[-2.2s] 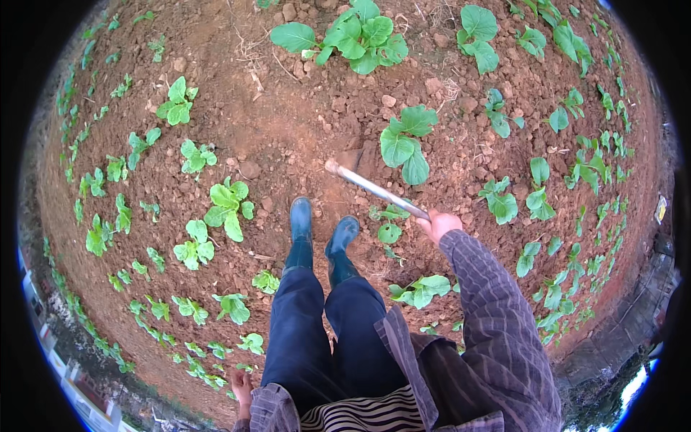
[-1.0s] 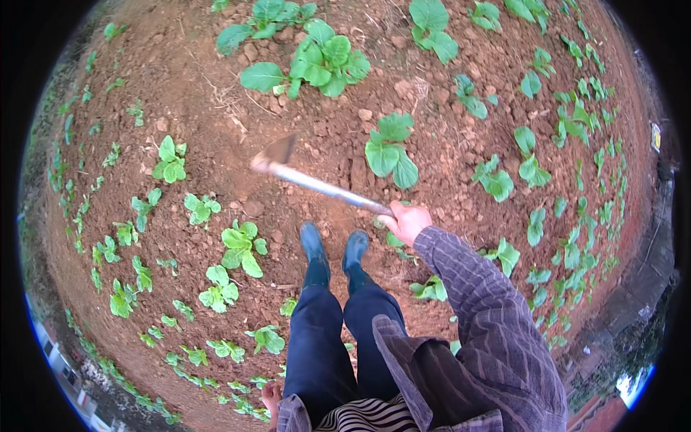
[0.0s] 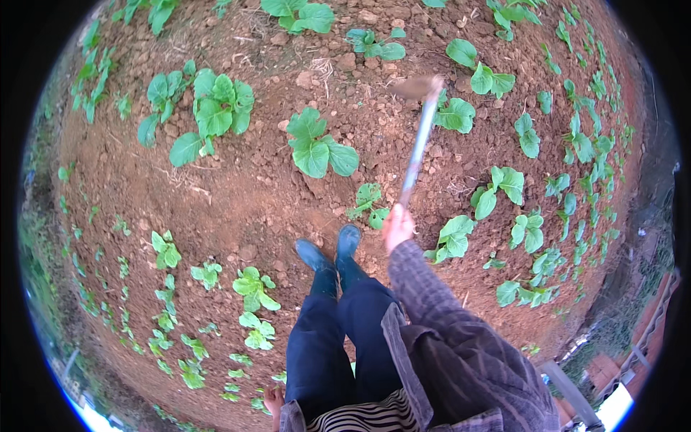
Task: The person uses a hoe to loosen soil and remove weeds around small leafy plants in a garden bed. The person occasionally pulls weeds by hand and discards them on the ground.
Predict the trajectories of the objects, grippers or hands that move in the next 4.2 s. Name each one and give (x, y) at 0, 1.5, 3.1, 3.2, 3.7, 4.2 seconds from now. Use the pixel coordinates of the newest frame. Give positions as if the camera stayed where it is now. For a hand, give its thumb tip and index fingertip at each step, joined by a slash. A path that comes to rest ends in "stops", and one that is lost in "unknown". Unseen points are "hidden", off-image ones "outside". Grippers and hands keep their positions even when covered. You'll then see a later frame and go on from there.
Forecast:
hoe with metal handle: (421, 140) (360, 154) (423, 163) (459, 122) (406, 107) (417, 85)
left hand: (277, 387)/(274, 385) (301, 195)/(310, 174) (299, 237)/(299, 223) unknown
right hand: (399, 204)/(391, 216) (342, 217)/(340, 226) (379, 215)/(369, 224) (408, 182)/(399, 189) (386, 153)/(379, 165) (396, 129)/(389, 139)

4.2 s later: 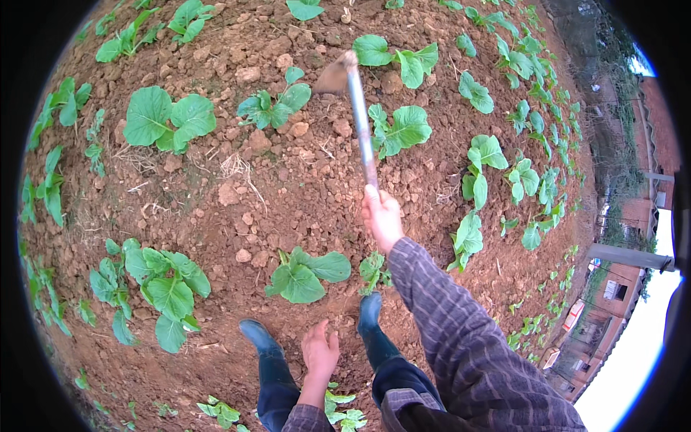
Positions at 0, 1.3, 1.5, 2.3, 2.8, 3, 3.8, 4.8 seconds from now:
hoe with metal handle: (362, 122) (432, 111) (441, 121) (253, 125) (298, 149) (261, 136) (181, 144) (122, 93)
left hand: (337, 336)/(327, 324) (347, 324)/(337, 312) (349, 329)/(339, 318) (333, 324)/(320, 313) (328, 327)/(316, 315) (322, 324)/(310, 313) (304, 322)/(292, 311) (297, 316)/(286, 305)
right hand: (369, 188)/(368, 203) (477, 139)/(487, 137) (481, 165)/(492, 167) (274, 169)/(280, 185) (324, 240)/(331, 252) (291, 201)/(297, 219) (226, 181)/(241, 184) (137, 118)/(146, 129)

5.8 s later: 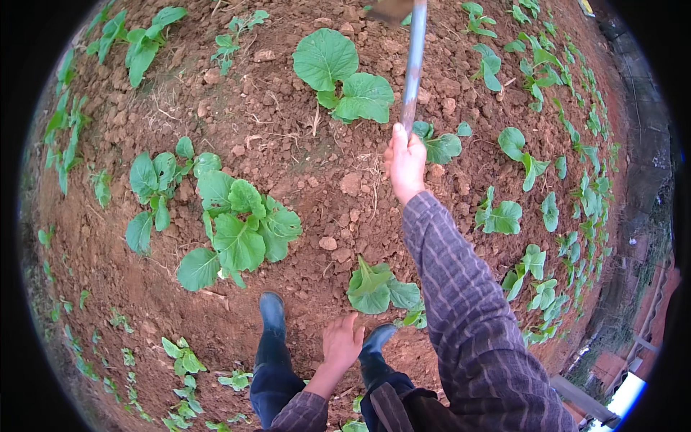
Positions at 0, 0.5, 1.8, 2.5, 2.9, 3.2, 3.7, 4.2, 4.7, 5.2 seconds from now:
hoe with metal handle: (415, 63) (312, 65) (346, 206) (269, 311) (307, 280) (305, 307) (236, 389) (189, 245) (126, 332) (123, 256)
left hand: (362, 330)/(355, 315) (364, 333)/(356, 319) (299, 401)/(294, 392) (318, 397)/(312, 390) (334, 398)/(328, 391) (336, 399)/(330, 394) (310, 403)/(305, 396) (249, 396)/(245, 389) (207, 391)/(204, 383) (175, 371)/(175, 365)
right hand: (396, 128)/(394, 146) (351, 162)/(357, 169) (368, 277)/(374, 293) (324, 312)/(330, 295) (368, 275)/(377, 254) (370, 291)/(377, 267) (285, 380)/(290, 359) (219, 232)/(230, 209) (140, 312)/(140, 292) (136, 235)/(140, 215)

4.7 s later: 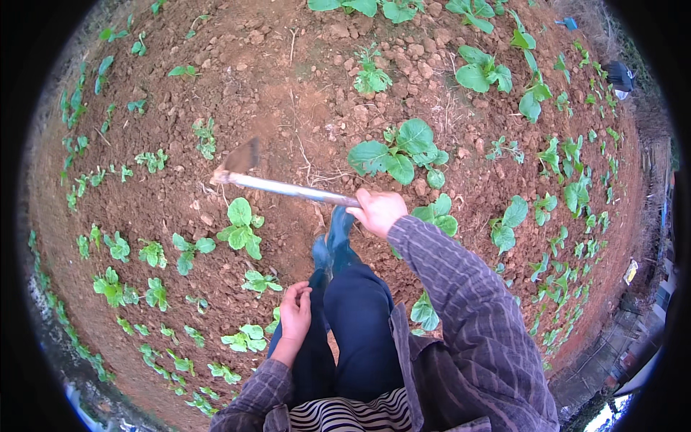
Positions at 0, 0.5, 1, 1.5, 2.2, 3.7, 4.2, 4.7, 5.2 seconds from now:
hoe with metal handle: (283, 189) (346, 144) (372, 144) (303, 135) (305, 129) (295, 117) (293, 123) (302, 135) (343, 148)
left hand: (306, 293)/(306, 285) (292, 258)/(292, 252) (317, 207)/(316, 199) (318, 69)/(322, 77) (357, 80)/(354, 84) (343, 83)/(342, 82) (335, 89)/(335, 94) (329, 120)/(341, 103) (312, 97)/(313, 94)
right hand: (354, 211)/(369, 202) (401, 171)/(414, 167) (425, 169)/(437, 166) (292, 182)/(302, 191) (253, 134)/(250, 141) (263, 123)/(259, 128) (267, 133)/(262, 136) (274, 146)/(270, 150) (327, 204)/(328, 211)

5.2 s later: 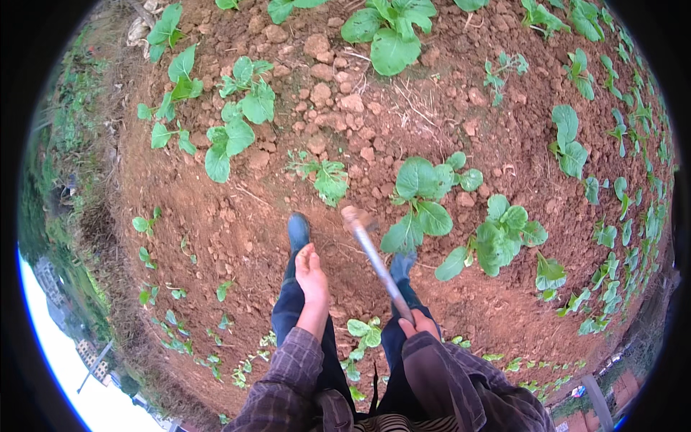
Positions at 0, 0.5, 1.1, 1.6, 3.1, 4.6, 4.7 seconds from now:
hoe with metal handle: (374, 259) (416, 99) (417, 129) (397, 132) (337, 161) (291, 182) (289, 189)
left hand: (312, 255)/(310, 247) (338, 250)/(333, 243) (338, 251)/(335, 244) (338, 252)/(336, 246) (334, 252)/(328, 245) (361, 259)/(358, 255) (361, 260)/(358, 255)
right hand: (401, 321)/(406, 318) (386, 205)/(386, 210) (403, 231)/(401, 243) (383, 230)/(383, 240) (353, 227)/(359, 235) (341, 178)/(350, 164) (339, 183)/(348, 169)

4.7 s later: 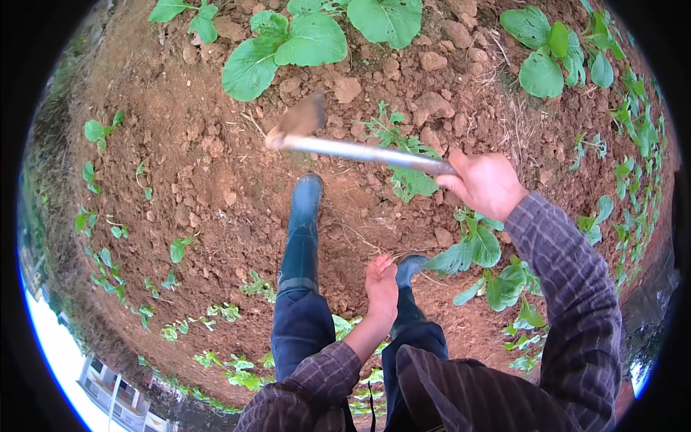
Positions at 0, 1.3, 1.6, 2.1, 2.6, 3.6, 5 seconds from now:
hoe with metal handle: (356, 152) (399, 119) (429, 150) (401, 245) (503, 161) (593, 234) (591, 206)
left hand: (392, 265)/(386, 256) (389, 266)/(383, 255) (391, 268)/(385, 257) (354, 277)/(351, 272) (338, 325)/(333, 315) (352, 342)/(349, 327) (403, 280)/(402, 268)
right hand: (443, 182)/(458, 169) (478, 146)/(492, 138) (498, 256)/(503, 252) (434, 305)/(445, 303) (497, 294)/(499, 284) (547, 295)/(536, 294) (567, 221)/(556, 225)

